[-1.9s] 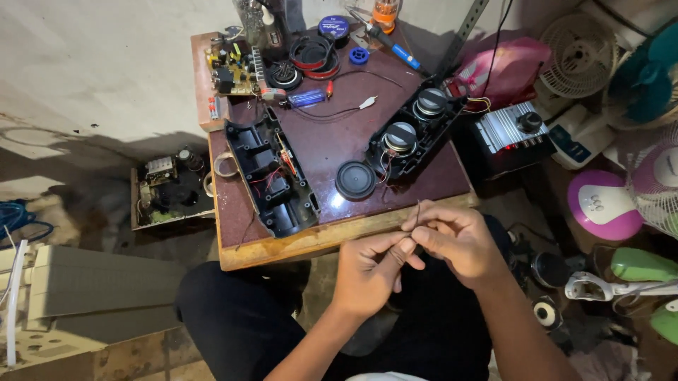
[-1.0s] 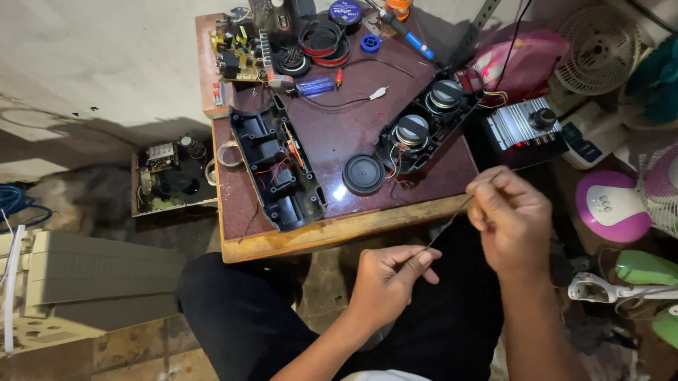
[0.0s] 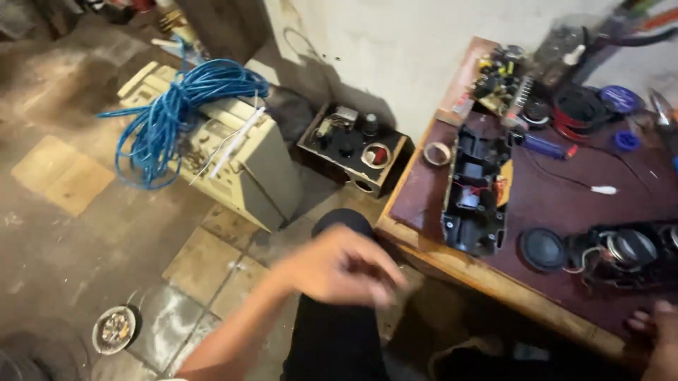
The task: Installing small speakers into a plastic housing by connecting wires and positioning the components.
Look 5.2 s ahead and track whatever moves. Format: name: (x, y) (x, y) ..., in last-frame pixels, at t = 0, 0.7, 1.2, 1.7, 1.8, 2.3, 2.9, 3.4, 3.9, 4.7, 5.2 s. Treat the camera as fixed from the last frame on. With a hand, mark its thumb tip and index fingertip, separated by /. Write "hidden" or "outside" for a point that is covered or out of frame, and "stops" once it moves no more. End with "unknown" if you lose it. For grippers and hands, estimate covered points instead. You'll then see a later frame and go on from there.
thin white wire: hidden hidden hidden (351, 140) (411, 243) (634, 361) (605, 344) (571, 322) (561, 326) (552, 323) (580, 302)
thin blue wire: hidden hidden hidden (358, 127) (407, 167) (649, 365) (627, 344) (579, 319) (568, 319) (561, 314) (576, 296)
left hand: (387, 299)/(402, 283) (206, 144)/(207, 142) (180, 123)/(187, 124) (341, 141)/(335, 158) (417, 223)/(417, 239) (551, 371)/(552, 366) (566, 335)/(571, 321) (619, 310)/(610, 327) (607, 297)/(614, 305) (587, 303)/(571, 323) (592, 269)/(588, 250)
right hand: (666, 305)/(642, 304) (641, 285)/(631, 281) (646, 284)/(657, 274) outside outside (605, 352)/(564, 342) (592, 345)/(552, 334) (542, 327)/(552, 370) (534, 322)/(522, 361) (535, 326)/(517, 355) (566, 336)/(534, 318)

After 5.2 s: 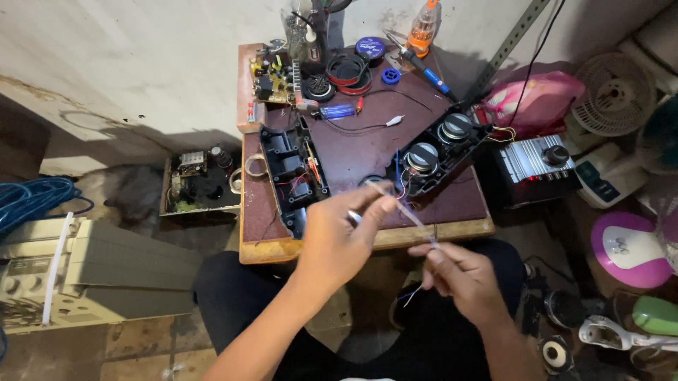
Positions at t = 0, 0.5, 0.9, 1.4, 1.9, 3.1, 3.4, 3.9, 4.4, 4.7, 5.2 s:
thin white wire: (420, 225) (499, 182) (482, 168) (467, 166) (473, 166) (432, 193) (435, 191) (446, 188) (426, 183) (428, 182) (439, 190)
thin blue wire: (415, 222) (500, 189) (483, 171) (480, 163) (484, 163) (448, 188) (456, 185) (464, 185) (439, 179) (443, 180) (455, 186)
left hand: (395, 203)/(394, 187) (367, 219)/(343, 183) (372, 191)/(362, 180) (351, 170)/(354, 169) (344, 167)/(350, 165) (401, 193)/(397, 192) (397, 189)/(396, 189) (387, 178)/(389, 174) stops
right hand: (433, 253)/(412, 252) (480, 188)/(472, 197) (463, 163)/(458, 181) (441, 158)/(445, 175) (449, 159)/(452, 171) (410, 193)/(408, 185) (416, 188)/(413, 182) (422, 190)/(418, 184) (403, 180)/(399, 173) (405, 182)/(402, 177) (414, 190)/(412, 185)

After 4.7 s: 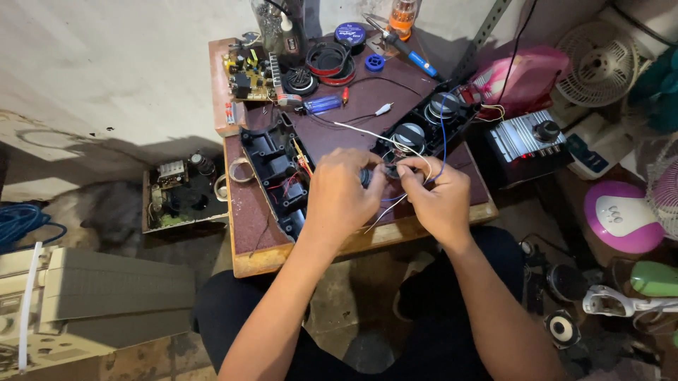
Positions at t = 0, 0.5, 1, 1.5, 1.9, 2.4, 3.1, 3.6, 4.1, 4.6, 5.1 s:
thin white wire: (427, 169) (438, 176) (438, 181) (435, 181) (442, 177) (440, 177) (432, 199) (441, 204) (431, 204) (458, 195) (512, 172)
thin blue wire: (443, 166) (455, 171) (455, 175) (449, 178) (457, 174) (456, 174) (437, 195) (444, 212) (431, 213) (459, 204) (525, 178)
left hand: (379, 170)/(382, 167) (382, 171)/(384, 168) (387, 182)/(391, 174) (390, 179)/(391, 175) (389, 180)/(390, 176) (395, 175)/(393, 171) (395, 165)/(393, 168) (393, 169)/(393, 171) (401, 172)/(394, 178) (390, 169)/(387, 170) (401, 165)/(407, 150)
right hand: (402, 172)/(399, 167) (412, 180)/(410, 174) (412, 189)/(410, 183) (410, 193)/(407, 188) (419, 179)/(411, 175) (409, 181)/(408, 175) (408, 170)/(395, 167) (412, 170)/(405, 164) (412, 171)/(408, 168) (435, 162)/(431, 157) (465, 151)/(455, 146)

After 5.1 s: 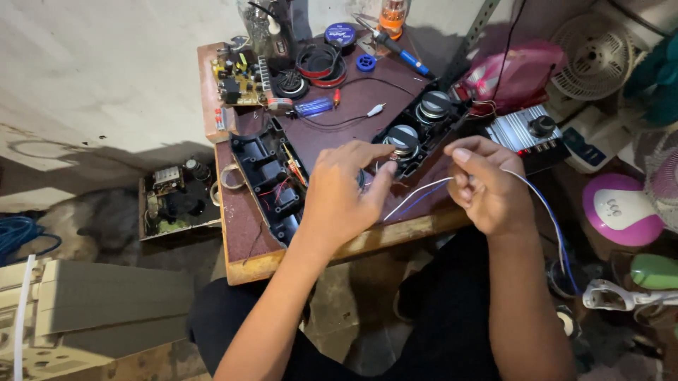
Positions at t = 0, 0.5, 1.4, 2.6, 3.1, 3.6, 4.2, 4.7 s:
thin white wire: (505, 171) (472, 117) (478, 131) (446, 180) (477, 243) (402, 224) (405, 187) (415, 193)
thin blue wire: (519, 178) (483, 121) (479, 132) (446, 179) (477, 244) (404, 224) (411, 185) (415, 193)
left hand: (392, 169)/(397, 153) (403, 158)/(415, 162) (380, 158)/(394, 162) (381, 157)/(378, 181) (439, 210)/(432, 224) (364, 195)/(358, 214) (355, 166)/(362, 179) (376, 180)/(386, 186)
right hand: (458, 152)/(448, 147) (409, 124)/(401, 113) (408, 151)/(408, 134) (457, 172)/(454, 171) (462, 165)/(462, 161) (473, 176)/(472, 170) (448, 172)/(449, 166) (421, 204)/(410, 195)

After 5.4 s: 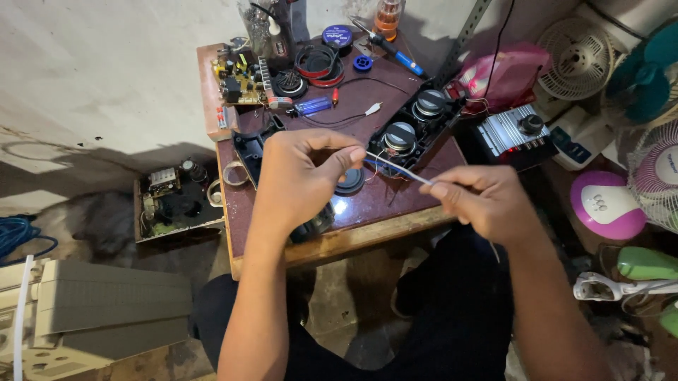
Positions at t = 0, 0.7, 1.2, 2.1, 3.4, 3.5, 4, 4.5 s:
thin white wire: (408, 174) (375, 165) (366, 145) (285, 119) (247, 71) (250, 70) (253, 65) (260, 65)
thin blue wire: (408, 176) (379, 172) (370, 154) (274, 124) (248, 74) (250, 72) (302, 42) (352, 17)
left hand: (352, 150)/(365, 147) (340, 134)/(340, 124) (314, 117)/(321, 119) (164, 103)/(158, 97) (190, 104)/(186, 101) (190, 105)/(186, 100) (194, 106)/(197, 106) (196, 108)/(193, 103)
right hand: (435, 189)/(428, 188) (403, 201)/(398, 200) (423, 183)/(413, 190) (363, 138)/(358, 131) (306, 72)/(304, 70) (310, 70)/(308, 70) (348, 45)/(346, 46) (382, 39)/(380, 32)

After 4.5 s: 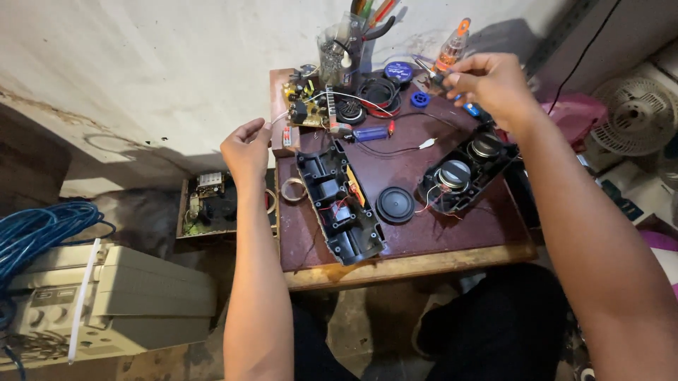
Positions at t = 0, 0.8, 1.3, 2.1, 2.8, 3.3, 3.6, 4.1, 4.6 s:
thin blue wire: (424, 59) (497, 33) (518, 66) (585, 94) (542, 111) (544, 272) (575, 219) (554, 224) (563, 215)
left hand: (268, 126)/(265, 121) (249, 115)/(226, 111) (252, 115)/(235, 110) (450, 215)/(455, 195) (445, 211)/(449, 205) (433, 205)/(439, 195) (433, 208)/(439, 198) (430, 211)/(439, 200) (445, 211)/(456, 204)
right hand: (449, 81)/(449, 75) (505, 81)/(504, 73) (515, 90)/(515, 82) (558, 152)/(558, 150) (534, 162)/(535, 154) (589, 183)/(576, 179) (638, 167)/(609, 173) (583, 156)/(581, 152) (617, 148)/(616, 147)

